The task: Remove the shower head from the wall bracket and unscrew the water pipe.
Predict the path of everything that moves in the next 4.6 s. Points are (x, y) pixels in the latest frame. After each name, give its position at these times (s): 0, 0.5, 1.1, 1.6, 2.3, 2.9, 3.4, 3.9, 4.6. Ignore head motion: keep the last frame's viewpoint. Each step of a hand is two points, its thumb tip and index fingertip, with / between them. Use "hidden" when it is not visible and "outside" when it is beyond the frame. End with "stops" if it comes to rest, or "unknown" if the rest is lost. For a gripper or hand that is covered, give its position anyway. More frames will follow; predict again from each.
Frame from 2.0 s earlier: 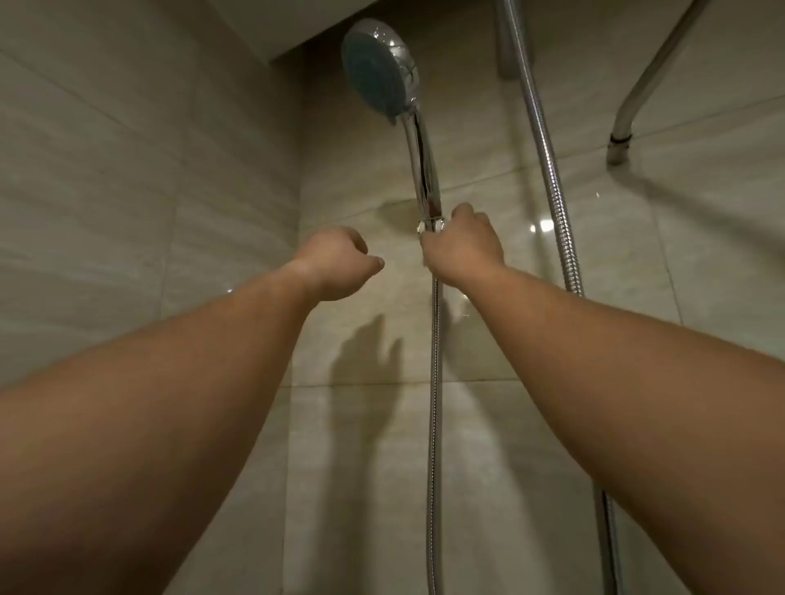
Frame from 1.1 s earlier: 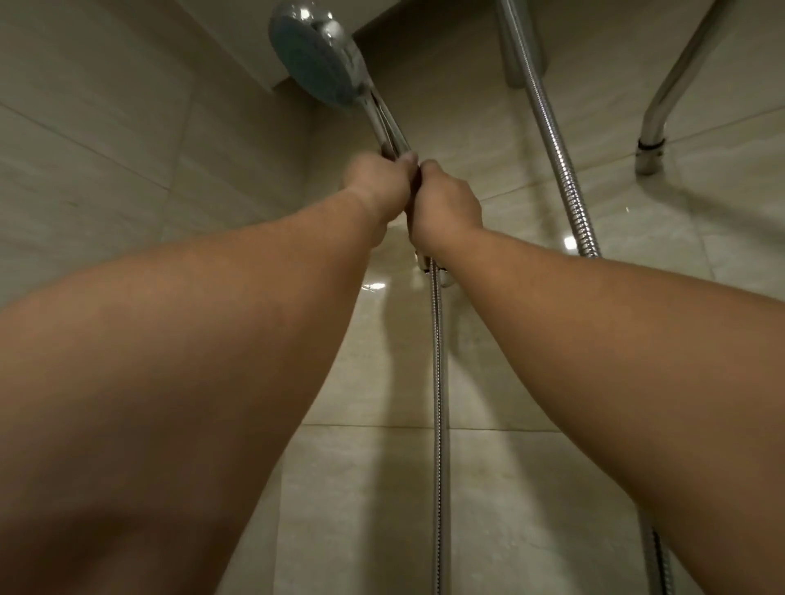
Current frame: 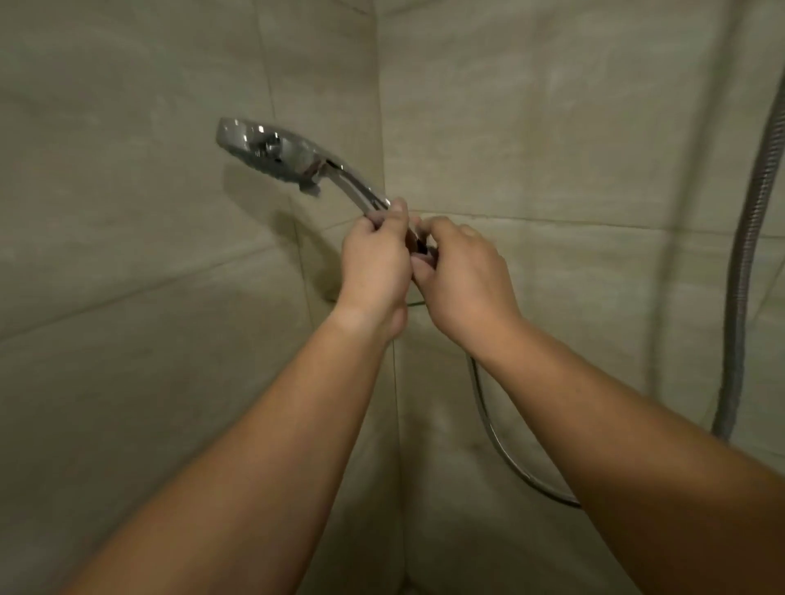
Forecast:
chrome shower head with blue face: (321, 166) (380, 297) (382, 332) (366, 310) (368, 307) (370, 305) (368, 302) (367, 315) (360, 327)
flexible metal shower hose: (521, 472) (541, 497) (548, 510) (524, 464) (528, 480) (524, 459) (522, 456) (527, 457) (515, 445)
left hand: (399, 207)/(411, 221) (404, 305)/(423, 311) (412, 340)/(425, 340) (393, 312)/(402, 312) (395, 315)/(405, 314) (397, 312)/(408, 312) (398, 309)/(405, 308) (396, 316)/(403, 314) (388, 324)/(394, 326)
right hand: (409, 256)/(415, 225) (445, 361)/(446, 373) (450, 385)/(451, 384) (430, 344)/(438, 342) (431, 351)/(438, 345) (437, 345)/(441, 340) (434, 337)/(434, 330) (433, 337)/(432, 330) (427, 337)/(423, 335)

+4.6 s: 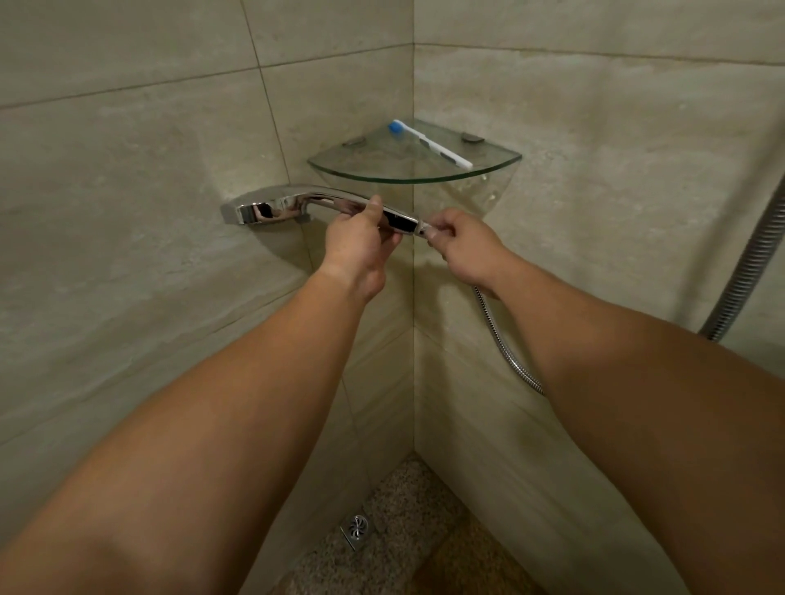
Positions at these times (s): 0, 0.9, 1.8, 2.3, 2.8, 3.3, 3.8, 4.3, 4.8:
chrome shower head with blue face: (316, 199) (321, 194) (319, 185) (323, 176) (353, 182) (356, 185) (359, 198) (356, 198) (353, 207)
flexible metal shower hose: (522, 373) (590, 365) (613, 360) (597, 385) (572, 399) (561, 402) (534, 437) (506, 433) (667, 364)
left hand: (377, 206)/(383, 209) (379, 202)/(383, 204) (378, 204)/(381, 204) (383, 207)/(375, 208) (388, 236)/(375, 223) (390, 240)/(379, 229) (390, 250)/(379, 236) (387, 252)/(374, 236) (383, 260)/(372, 245)
right hand: (427, 230)/(425, 228) (424, 227)/(424, 224) (439, 240)/(440, 234) (445, 247)/(440, 240) (445, 265)/(441, 259) (438, 274)/(435, 264) (441, 328)/(444, 320) (434, 324)/(434, 313) (464, 349)/(462, 342)

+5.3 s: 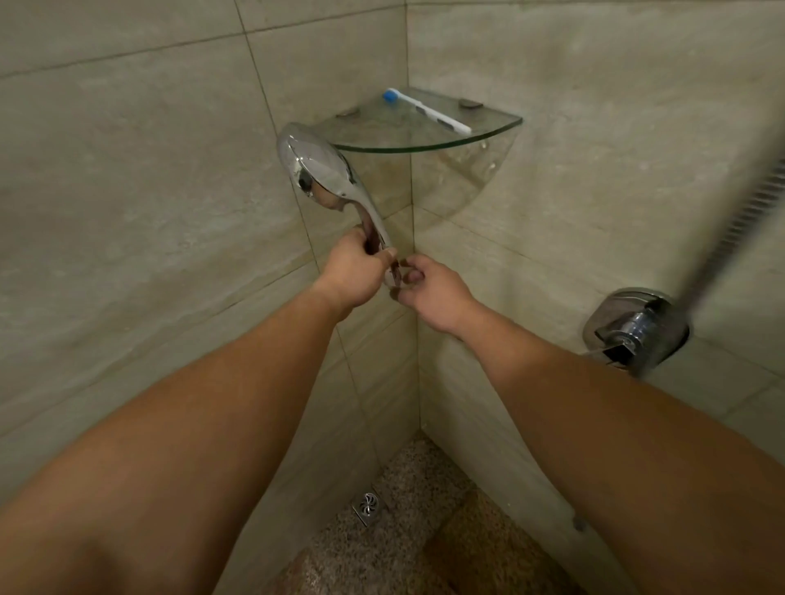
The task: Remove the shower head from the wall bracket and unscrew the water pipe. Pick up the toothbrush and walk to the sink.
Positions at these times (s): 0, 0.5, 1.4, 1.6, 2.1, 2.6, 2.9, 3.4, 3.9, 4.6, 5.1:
chrome shower head with blue face: (353, 196) (364, 186) (365, 192) (365, 195) (317, 187) (289, 168) (294, 173) (167, 268) outside outside outside
blue and white toothbrush: (428, 112) (428, 112) (428, 112) (428, 112) (428, 112) (416, 102) (417, 99) (266, 212) (3, 552) outside outside
left hand: (391, 250)/(383, 236) (402, 232)/(395, 229) (392, 242)/(394, 239) (389, 248)/(394, 245) (352, 231)/(330, 223) (320, 208)/(297, 204) (317, 207)/(309, 207) (185, 302)/(190, 306) outside outside outside
right hand: (389, 291)/(400, 262) (388, 262)/(395, 238) (378, 270)/(390, 245) (380, 275)/(390, 252) (409, 200)/(414, 195) (436, 110)/(442, 107) (436, 108)/(440, 102) (284, 234)/(285, 242) (46, 564)/(22, 582) outside outside

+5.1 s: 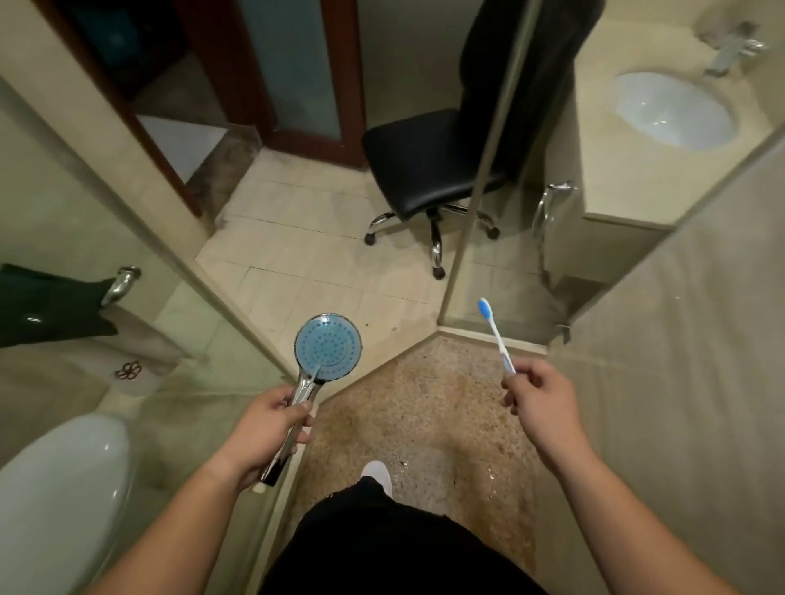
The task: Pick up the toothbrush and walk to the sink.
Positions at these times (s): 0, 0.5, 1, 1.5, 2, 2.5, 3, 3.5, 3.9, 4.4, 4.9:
chrome shower head with blue face: (309, 385) (325, 246) (337, 117) (357, 67) (492, 44) (574, 48) (660, 73) (699, 85) (679, 69) (673, 74) (678, 77)
blue and white toothbrush: (504, 352) (472, 277) (447, 173) (449, 75) (508, 82) (570, 74) (661, 90) (707, 102) (713, 77) (720, 84) (772, 61)
left hand: (306, 408)/(309, 410) (323, 261)/(325, 263) (334, 126)/(337, 128) (348, 73)/(350, 74) (480, 49)/(481, 53) (561, 56)/(558, 57) (647, 76)/(646, 81) (686, 92)/(686, 95) (668, 76)/(667, 78) (665, 79)/(660, 85) (670, 83)/(665, 86)
right hand: (509, 379)/(502, 373) (475, 295)/(467, 286) (448, 186)/(442, 180) (438, 79)/(437, 75) (494, 86)/(495, 79) (555, 76)/(557, 72) (646, 91)/(650, 89) (690, 107)/(694, 104) (698, 83)/(702, 80) (708, 83)/(704, 88) (760, 46)/(760, 57)

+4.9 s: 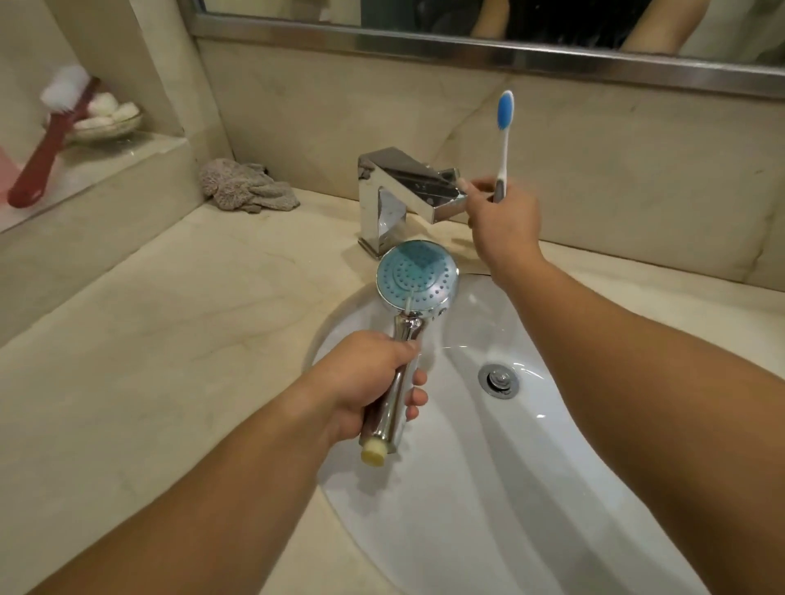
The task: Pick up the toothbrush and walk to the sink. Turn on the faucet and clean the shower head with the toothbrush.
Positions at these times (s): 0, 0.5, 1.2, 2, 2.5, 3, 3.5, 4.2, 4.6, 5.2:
chrome shower head with blue face: (408, 326) (441, 366) (441, 367) (433, 359) (427, 360) (434, 367) (433, 340) (421, 343) (423, 336) (420, 343)
blue and white toothbrush: (500, 184) (497, 159) (499, 158) (500, 156) (500, 168) (566, 180) (518, 322) (499, 321) (492, 337) (451, 284)
left hand: (414, 348)/(415, 361) (434, 394)/(424, 392) (437, 393)/(428, 391) (430, 385)/(421, 385) (427, 387)/(417, 387) (434, 389)/(431, 388) (426, 361)/(430, 365) (422, 341)/(423, 358) (423, 333)/(423, 351) (420, 340)/(419, 359)
right hand: (459, 177)/(464, 190) (452, 167)/(452, 177) (456, 166)/(455, 177) (458, 167)/(455, 177) (459, 171)/(457, 177) (562, 184)/(542, 215) (526, 325)/(518, 325) (499, 315)/(498, 322) (484, 329)/(488, 337) (447, 266)/(449, 275)

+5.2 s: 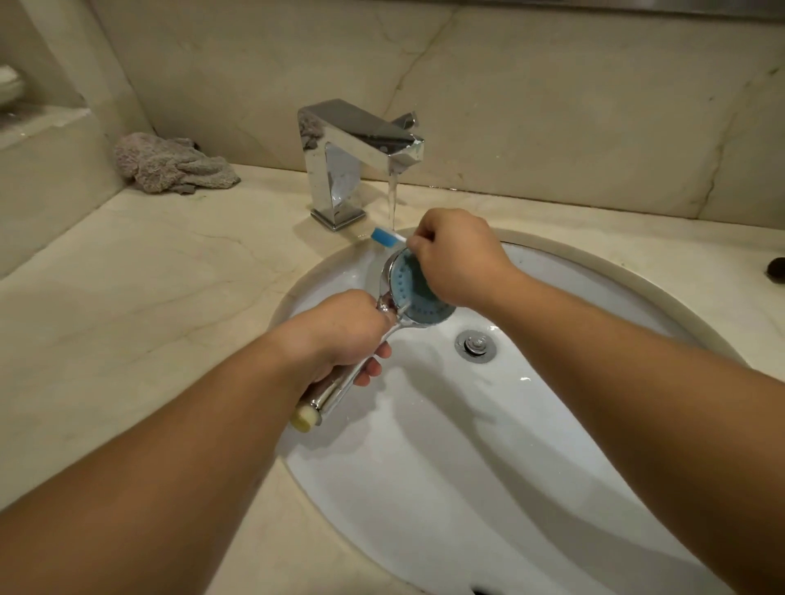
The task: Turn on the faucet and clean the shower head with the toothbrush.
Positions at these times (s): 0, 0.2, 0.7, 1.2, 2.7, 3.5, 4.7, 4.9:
chrome shower head with blue face: (391, 314) (390, 313) (399, 319) (405, 313) (399, 305) (406, 308) (401, 318) (410, 316)
blue and white toothbrush: (417, 247) (417, 247) (467, 307) (465, 296) (500, 301) (508, 274) (482, 274) (489, 294)
left hand: (390, 311)/(392, 332) (392, 310)/(391, 330) (395, 313)/(397, 335) (402, 302)/(398, 329) (394, 293)/(396, 318) (403, 297)/(400, 327) (396, 308)/(396, 333) (408, 304)/(403, 333)
right hand: (411, 227)/(413, 238) (412, 226)/(413, 238) (443, 297)/(460, 308) (449, 280)/(465, 291) (482, 294)/(498, 308) (497, 265)/(515, 281) (464, 254)/(482, 267) (466, 282)/(483, 291)

